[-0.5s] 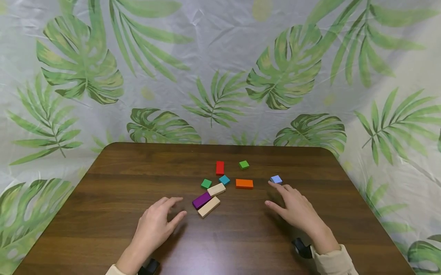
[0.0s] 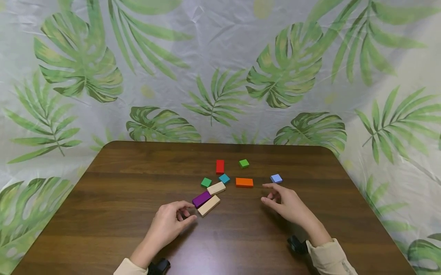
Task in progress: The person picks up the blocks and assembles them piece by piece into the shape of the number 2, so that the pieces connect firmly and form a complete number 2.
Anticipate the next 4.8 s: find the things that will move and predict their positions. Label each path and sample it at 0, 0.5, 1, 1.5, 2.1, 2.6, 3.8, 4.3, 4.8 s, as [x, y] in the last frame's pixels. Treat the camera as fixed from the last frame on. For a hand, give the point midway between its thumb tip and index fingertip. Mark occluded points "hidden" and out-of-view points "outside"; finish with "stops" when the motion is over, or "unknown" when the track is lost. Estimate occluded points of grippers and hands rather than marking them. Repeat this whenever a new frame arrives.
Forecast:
right hand: [264, 191] [261, 185] [258, 182] [257, 183] stops

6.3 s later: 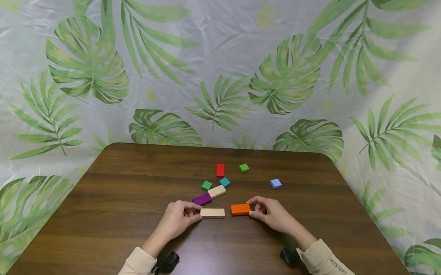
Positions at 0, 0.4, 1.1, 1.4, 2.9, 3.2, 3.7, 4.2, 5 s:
right hand: [251, 207] [247, 210] [245, 214] [245, 214] [241, 205] [234, 196] [218, 190] [210, 193] [210, 195]

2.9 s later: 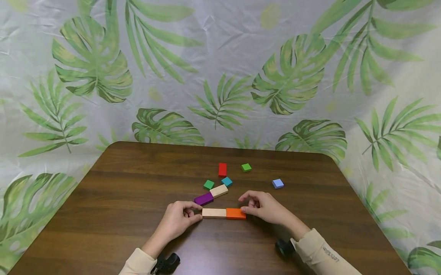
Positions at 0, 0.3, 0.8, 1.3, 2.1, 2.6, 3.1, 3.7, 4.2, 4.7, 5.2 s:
right hand: [243, 204] [236, 196] [220, 189] [212, 193] [212, 195] [214, 193] [218, 191] [218, 193] [217, 195] stops

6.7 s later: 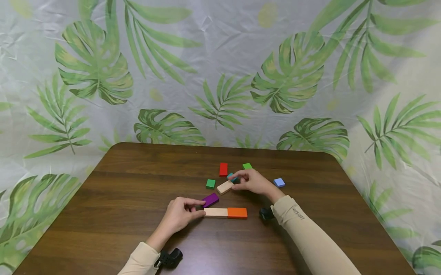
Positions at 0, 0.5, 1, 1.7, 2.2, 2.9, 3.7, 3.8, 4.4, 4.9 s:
right hand: [233, 183] [234, 183] [233, 182] [233, 185] [232, 186] [232, 187] [233, 182] [233, 182] [237, 177] [241, 174]

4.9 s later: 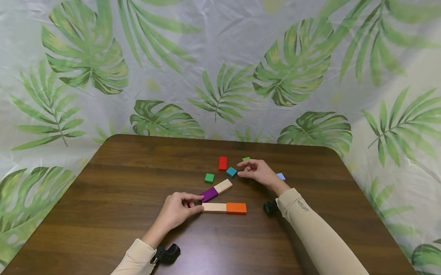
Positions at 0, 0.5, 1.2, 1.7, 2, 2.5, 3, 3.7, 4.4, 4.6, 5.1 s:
right hand: [241, 169] [238, 170] [235, 172] [236, 174] [236, 176] [237, 177] [237, 178] [237, 178] [238, 174] [243, 168] [252, 162]

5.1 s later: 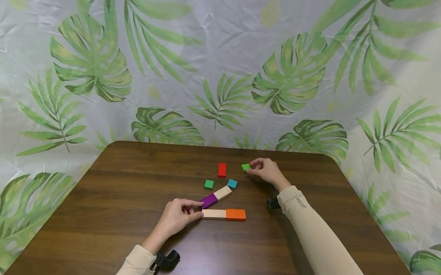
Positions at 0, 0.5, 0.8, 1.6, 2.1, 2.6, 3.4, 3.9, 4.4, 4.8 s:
lime green square block: [246, 167] [246, 167] [246, 167] [246, 167] [245, 167] [244, 169] [237, 173] [234, 175] stops
right hand: [251, 168] [250, 168] [249, 168] [249, 168] [249, 169] [247, 170] [241, 173] [239, 175] stops

